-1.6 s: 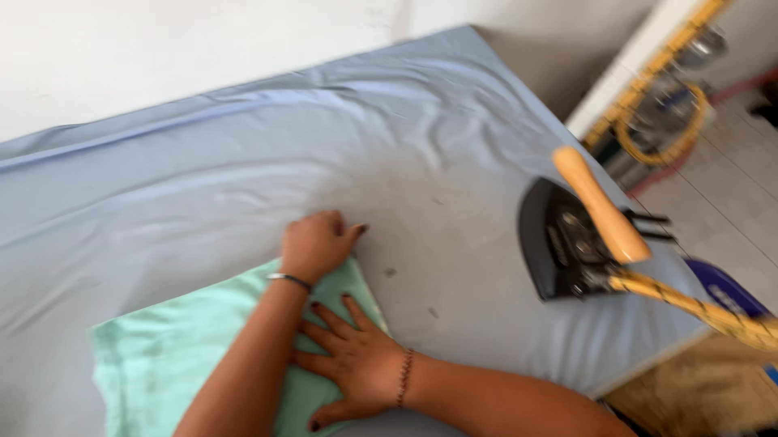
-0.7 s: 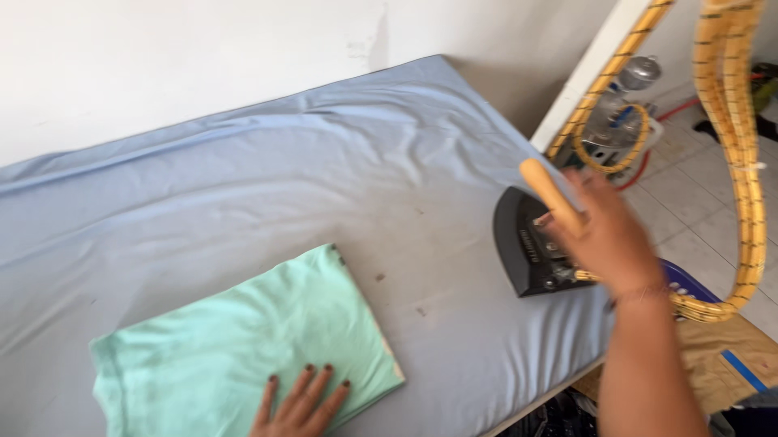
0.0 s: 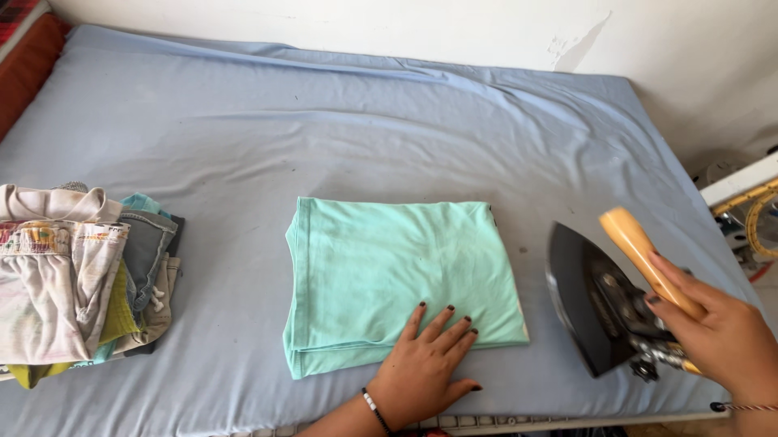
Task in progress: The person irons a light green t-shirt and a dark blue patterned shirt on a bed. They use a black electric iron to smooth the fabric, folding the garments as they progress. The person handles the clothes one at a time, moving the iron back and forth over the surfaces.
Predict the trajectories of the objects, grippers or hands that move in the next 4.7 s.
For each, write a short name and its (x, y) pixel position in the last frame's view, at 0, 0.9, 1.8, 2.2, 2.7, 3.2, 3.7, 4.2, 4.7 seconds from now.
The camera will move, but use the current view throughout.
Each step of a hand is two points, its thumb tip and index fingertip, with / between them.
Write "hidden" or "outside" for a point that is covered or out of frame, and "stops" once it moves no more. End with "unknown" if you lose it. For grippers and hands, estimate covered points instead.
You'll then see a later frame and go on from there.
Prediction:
black iron with wooden handle: (614, 301) (509, 271) (479, 272) (452, 231) (457, 258) (372, 221) (435, 293) (408, 271) (398, 338)
left hand: (475, 385)/(470, 331) (470, 396)/(470, 358) (473, 386)/(467, 354) (474, 383)/(467, 361) (309, 193)/(294, 198) (305, 202)/(303, 208) (302, 197)/(299, 204) (317, 319)/(304, 319) (306, 306)/(282, 268)
right hand: (650, 305)/(652, 258) (533, 269)/(520, 223) (515, 267)/(491, 233) (477, 222)/(457, 187) (472, 242)/(458, 203) (383, 203)/(359, 166) (463, 293)/(430, 256) (428, 259)/(403, 222) (422, 340)/(386, 308)

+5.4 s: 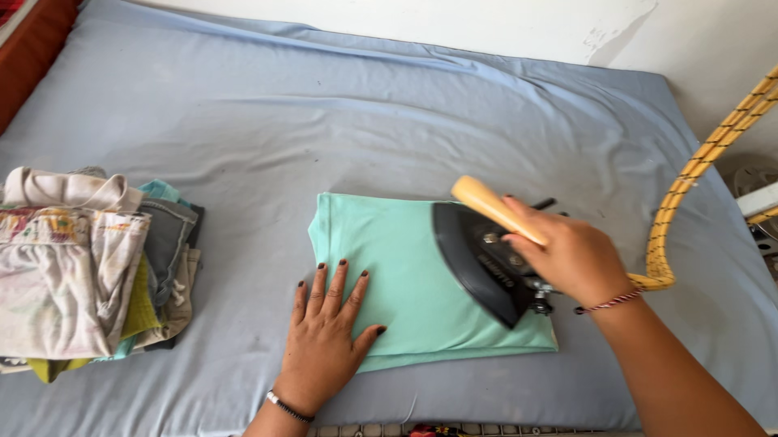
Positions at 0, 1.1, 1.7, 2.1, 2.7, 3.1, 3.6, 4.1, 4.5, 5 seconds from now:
black iron with wooden handle: (490, 257) (549, 283) (504, 279) (442, 241) (373, 250) (443, 325) (560, 248) (585, 329) (678, 317) (701, 317)
left hand: (380, 324)/(363, 272) (432, 249)/(432, 216) (347, 203)/(346, 176) (341, 195)/(344, 173) (338, 189)/(326, 147) (384, 224)/(389, 183) (402, 247)/(401, 209) (398, 245)/(398, 207) (405, 239)/(397, 194) (479, 222)/(479, 210)
right hand: (511, 240)/(508, 198) (577, 293)/(568, 253) (561, 281)/(562, 246) (490, 221)/(480, 194) (414, 235)/(397, 207) (470, 356)/(455, 312) (582, 232)/(589, 212) (605, 343)/(590, 303) (688, 298)/(699, 274) (511, 330)/(528, 321)

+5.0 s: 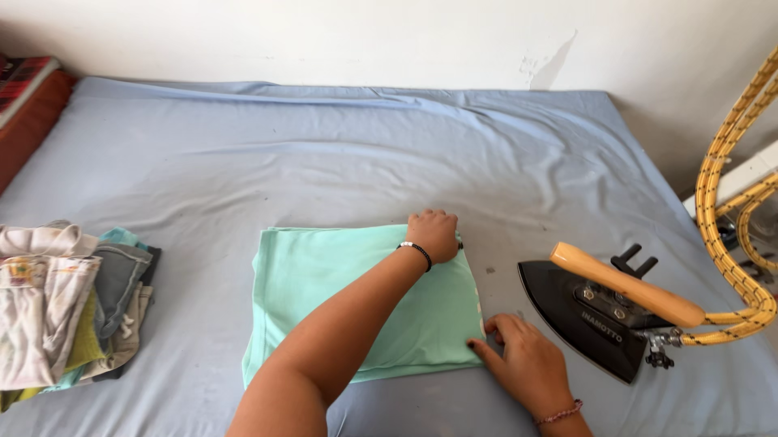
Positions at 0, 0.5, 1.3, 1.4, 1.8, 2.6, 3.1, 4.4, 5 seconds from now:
light green t-shirt: (371, 303) (428, 300) (470, 190) (501, 131) (403, 249) (390, 239) stops
black iron with wooden handle: (596, 311) (596, 311) (596, 311) (596, 311) (596, 311) (596, 311) (632, 333) (484, 256) (462, 272)
left hand: (452, 239)/(452, 228) (450, 206)/(448, 197) (419, 99)/(402, 101) (410, 109)/(400, 106) (362, 324)/(360, 329) (430, 315)/(415, 256) (450, 382)/(465, 319) (443, 390)/(455, 356) (443, 396)/(455, 355)
right hand: (472, 341)/(491, 332) (548, 315)/(551, 285) (641, 88)/(636, 83) (635, 95)/(631, 93) (489, 329)/(483, 324) (435, 308)/(444, 255) (658, 325)/(669, 294) (522, 249)/(522, 214) (501, 268)/(493, 232)

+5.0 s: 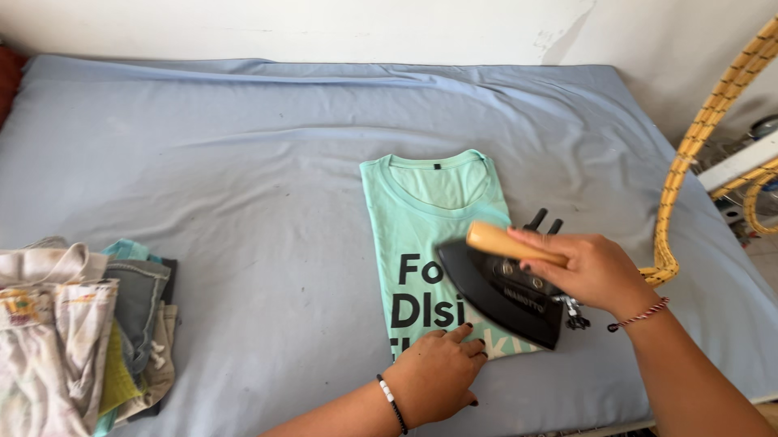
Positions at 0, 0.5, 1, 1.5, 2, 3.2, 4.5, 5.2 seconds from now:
black iron with wooden handle: (506, 285) (484, 295) (420, 251) (412, 247) (517, 345) (542, 234) (548, 285) (502, 297)
left hand: (471, 404)/(477, 358) (473, 408)/(471, 369) (475, 422)/(456, 395) (479, 423)/(452, 391) (504, 363)/(505, 334) (473, 386)/(489, 324) (473, 393)/(493, 341) (482, 419)/(517, 386)
right hand: (523, 269)/(513, 232) (512, 277)/(487, 244) (444, 217)/(429, 183) (421, 212)/(408, 173) (528, 325)/(509, 279) (553, 205)/(554, 175) (569, 264)/(568, 232) (526, 267)/(525, 233)

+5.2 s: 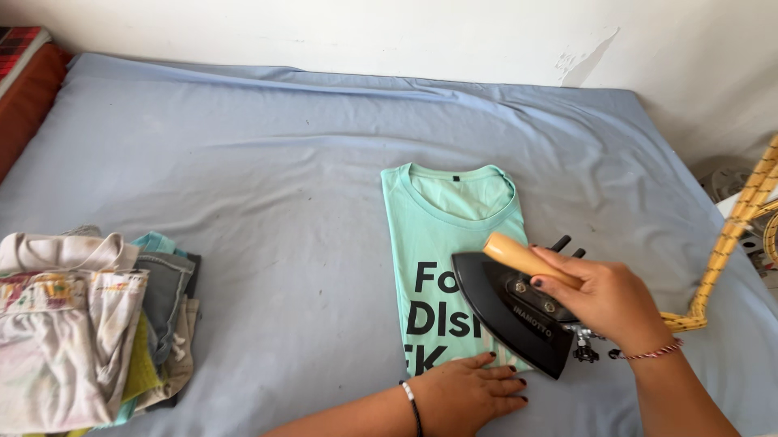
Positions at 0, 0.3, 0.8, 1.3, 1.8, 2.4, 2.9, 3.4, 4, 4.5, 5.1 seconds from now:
light green t-shirt: (452, 249) (452, 249) (452, 249) (452, 249) (452, 249) (452, 249) (452, 249) (447, 301) outside (268, 86) (192, 195)
black iron with wooden handle: (519, 306) (515, 285) (494, 284) (465, 299) (449, 263) (594, 312) (608, 292) stops
left hand: (489, 430)/(526, 399) outside/(520, 398) outside/(529, 407) (490, 413)/(521, 399) (485, 372)/(501, 365) (440, 303)/(445, 282) (405, 340)/(367, 331) (416, 336)/(413, 295) outside outside (261, 201)/(243, 184)
right hand: (540, 279)/(541, 245) (532, 267)/(530, 231) (505, 260)/(502, 223) (465, 285)/(444, 244) (451, 241)/(443, 206) (611, 288)/(616, 252) (525, 342)/(540, 324) (524, 312)/(514, 294) (547, 202)/(534, 185) (461, 36)/(438, 15) (308, 266)/(299, 242)

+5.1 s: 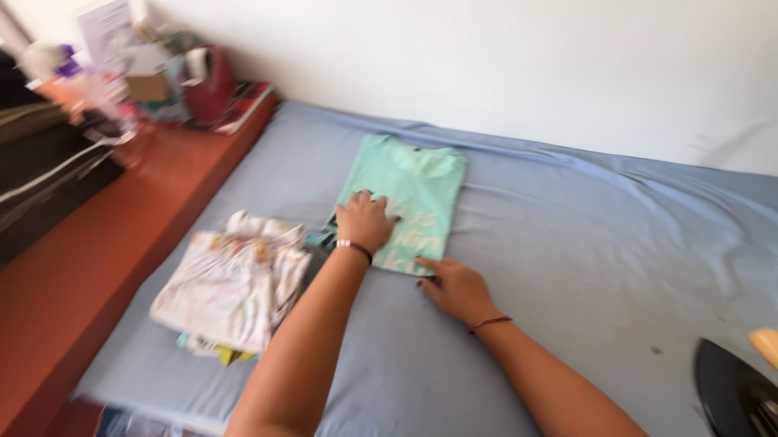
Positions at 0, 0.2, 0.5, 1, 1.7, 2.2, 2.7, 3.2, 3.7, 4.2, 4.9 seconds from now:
light green t-shirt: (404, 206) (485, 163) stops
dark blue patterned shirt: hidden hidden hidden outside outside outside outside (538, 281) (527, 276) (598, 336) (563, 330)
left hand: (392, 222)/(381, 206) (430, 247)/(419, 215) (441, 260)/(439, 223) outside/(684, 424) outside outside (658, 384)/(666, 335) (446, 218)/(451, 207) (463, 235)/(460, 194) (462, 221)/(457, 196) (433, 263)/(447, 275)
right hand: (421, 285)/(418, 262) (426, 303)/(424, 281) (498, 379)/(494, 332) outside outside outside unknown

